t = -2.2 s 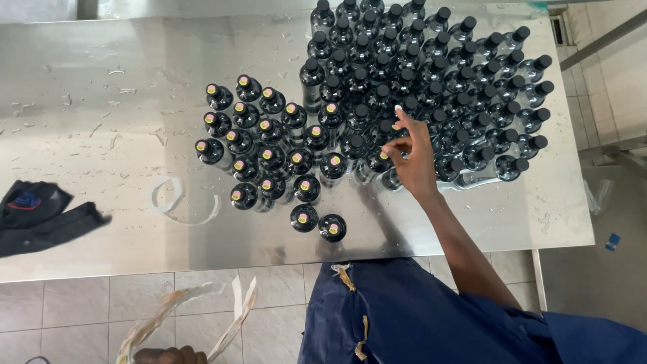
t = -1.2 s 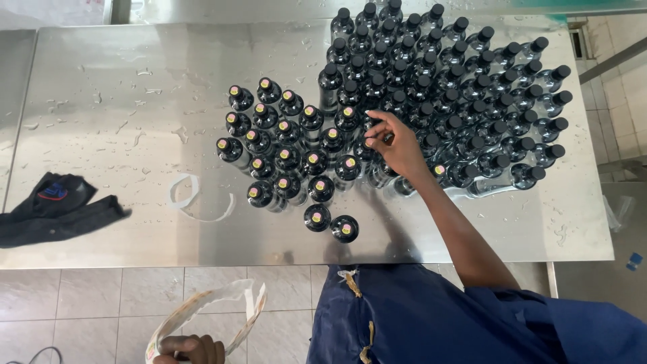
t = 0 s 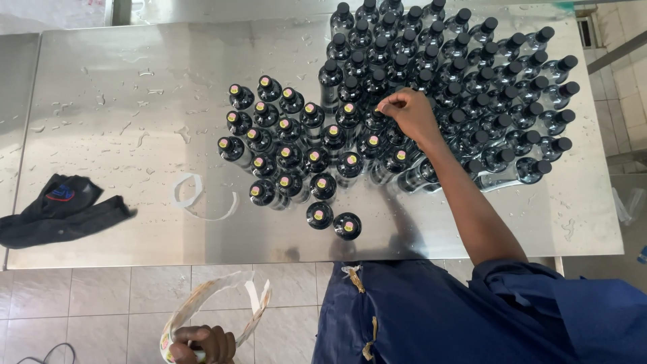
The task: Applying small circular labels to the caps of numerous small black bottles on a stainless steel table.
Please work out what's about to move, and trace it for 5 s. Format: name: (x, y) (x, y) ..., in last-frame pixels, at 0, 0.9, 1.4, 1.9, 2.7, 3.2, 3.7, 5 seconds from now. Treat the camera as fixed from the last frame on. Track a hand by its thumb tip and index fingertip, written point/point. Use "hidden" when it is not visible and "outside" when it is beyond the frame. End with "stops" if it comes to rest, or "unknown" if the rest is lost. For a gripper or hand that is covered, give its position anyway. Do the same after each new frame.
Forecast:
bunch of white strips with round yellow-pink labels: (186, 311) (187, 306) (216, 308) (260, 310) (218, 331) (236, 313) (253, 322) (279, 322)
left hand: (175, 348)/(204, 335) (178, 339)/(206, 325) (211, 324)/(253, 321) (282, 329)/(316, 311) (204, 336)/(238, 333) (244, 314)/(251, 323) (282, 342)/(296, 349) (308, 333)/(318, 348)
right hand: (379, 105)/(378, 109) (377, 110)/(378, 104) (371, 106)/(373, 103) (258, 304)/(272, 303) (279, 335)/(266, 298) (303, 350)/(282, 330) (300, 316)/(289, 317) (319, 333)/(308, 350)

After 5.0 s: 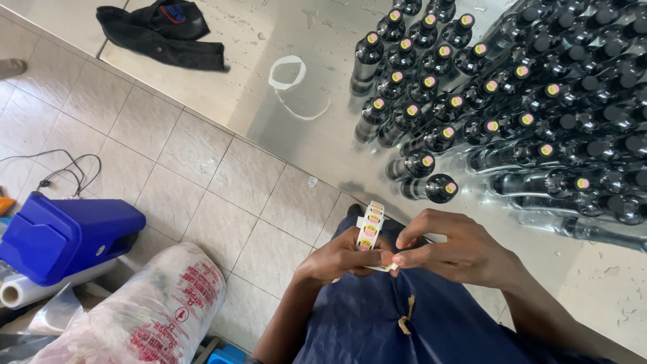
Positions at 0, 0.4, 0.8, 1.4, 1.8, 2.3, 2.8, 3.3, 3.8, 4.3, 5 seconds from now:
bunch of white strips with round yellow-pink labels: (370, 229) (345, 210) (354, 203) (363, 204) (363, 207) (369, 207) (379, 209) (382, 209) (409, 214) (484, 225) (533, 255)
left hand: (391, 254)/(392, 272) (379, 221)/(384, 224) (401, 222)/(400, 220) (406, 221)/(404, 216) (400, 218)/(404, 215) (413, 219)/(400, 212) (429, 228)/(420, 198) (430, 228)/(418, 222) (450, 252)/(430, 234) (503, 250)/(488, 246) (556, 329)/(557, 332)
right hand: (410, 258)/(398, 266) (436, 233)/(435, 225) (409, 223)/(416, 209) (415, 224)/(420, 207) (417, 223)/(420, 207) (425, 224)/(433, 204) (434, 227)/(456, 190) (442, 229)/(460, 201) (460, 248)/(494, 217) (549, 251)/(592, 229) (635, 202)/outside

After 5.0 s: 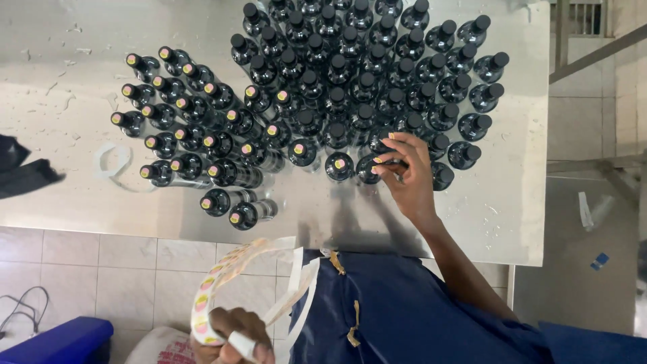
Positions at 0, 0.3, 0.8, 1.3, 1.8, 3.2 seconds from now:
bunch of white strips with round yellow-pink labels: (210, 288) (175, 301) (168, 282) (172, 243) (175, 240) (187, 236)
left hand: (238, 348)/(247, 348) outside (197, 353)/(198, 338) (182, 322)/(196, 300) (186, 302)/(204, 290) (191, 298)/(199, 292)
right hand: (376, 166)/(383, 143) (376, 167)/(377, 147) (371, 159)/(383, 132) (420, 159)/(439, 132) (417, 156)/(424, 131) (451, 170)/(468, 147)

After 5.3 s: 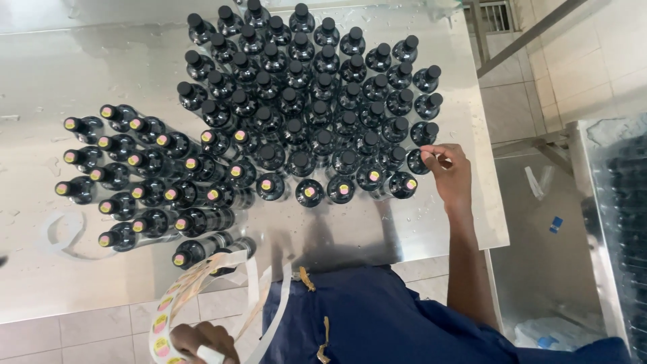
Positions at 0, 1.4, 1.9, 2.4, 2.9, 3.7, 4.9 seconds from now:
bunch of white strips with round yellow-pink labels: (174, 300) (234, 302) (233, 298) (244, 294) (247, 290) (257, 284) (250, 284)
left hand: outside/(212, 355) (283, 287)/(279, 278) (288, 290)/(276, 269) (288, 283)/(286, 274) (292, 284)/(290, 277) (296, 280)/(295, 274) (300, 278)/(291, 255)
right hand: (424, 154)/(422, 148) (289, 289)/(285, 283) (299, 284)/(294, 272) (298, 278)/(294, 264) (303, 279)/(295, 250) (311, 279)/(304, 264) (309, 271)/(304, 240)

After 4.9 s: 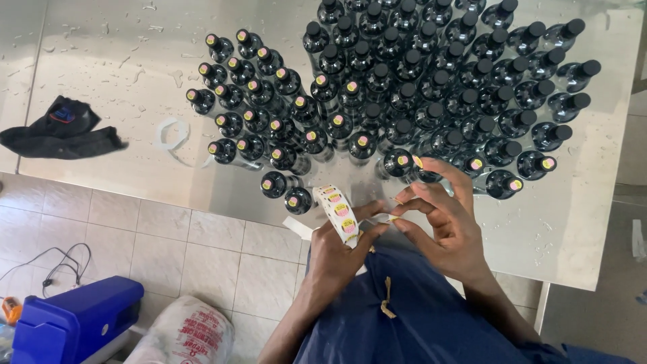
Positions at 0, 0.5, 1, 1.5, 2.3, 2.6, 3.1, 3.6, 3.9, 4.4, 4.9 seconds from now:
bunch of white strips with round yellow-pink labels: (340, 214) (341, 215) (297, 194) (306, 193) (291, 207) (291, 208) (294, 205) (289, 211) (286, 213) (287, 217) (282, 228)
left hand: (383, 228)/(380, 204) (376, 227)/(369, 229) (339, 240)/(339, 256) (340, 234)/(341, 260) (324, 249)/(329, 266) (324, 246)/(326, 255) (329, 242)/(330, 258) (324, 247)/(321, 253) (320, 249)/(318, 254) (323, 251)/(318, 258) (318, 258)/(314, 265)
right hand: (399, 222)/(414, 187) (426, 210)/(443, 170) (520, 143)/(554, 113) (521, 139)/(539, 116) (495, 120)/(519, 96) (493, 121)/(514, 95) (492, 116)/(530, 80) (463, 135)/(471, 115) (458, 134)/(465, 114) (455, 131)/(465, 111) (412, 125)/(410, 130)

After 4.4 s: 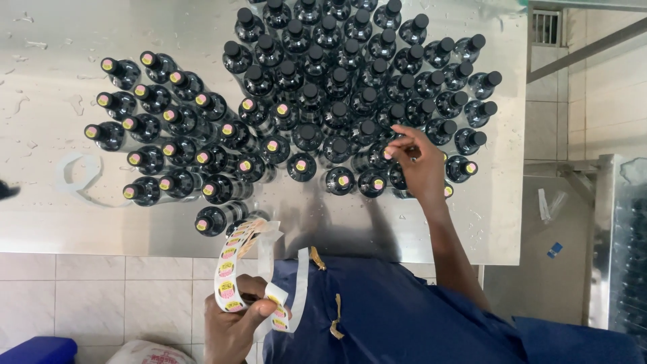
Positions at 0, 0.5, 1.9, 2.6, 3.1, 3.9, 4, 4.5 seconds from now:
bunch of white strips with round yellow-pink labels: (228, 268) (223, 282) (233, 288) (241, 288) (248, 292) (259, 283) (260, 280) (265, 277)
left hand: (272, 299)/(269, 303) (267, 309)/(265, 313) (282, 312)/(276, 312) (289, 316)/(283, 317) (305, 291)/(302, 284) (304, 279)/(303, 271) (306, 277)/(304, 270) (315, 279)/(303, 252)
right hand: (388, 148)/(394, 127) (347, 147)/(346, 151) (361, 143)/(341, 135) (411, 227)/(353, 220) (315, 302)/(304, 287) (314, 284)/(310, 282) (315, 282)/(313, 282) (322, 276)/(319, 262)

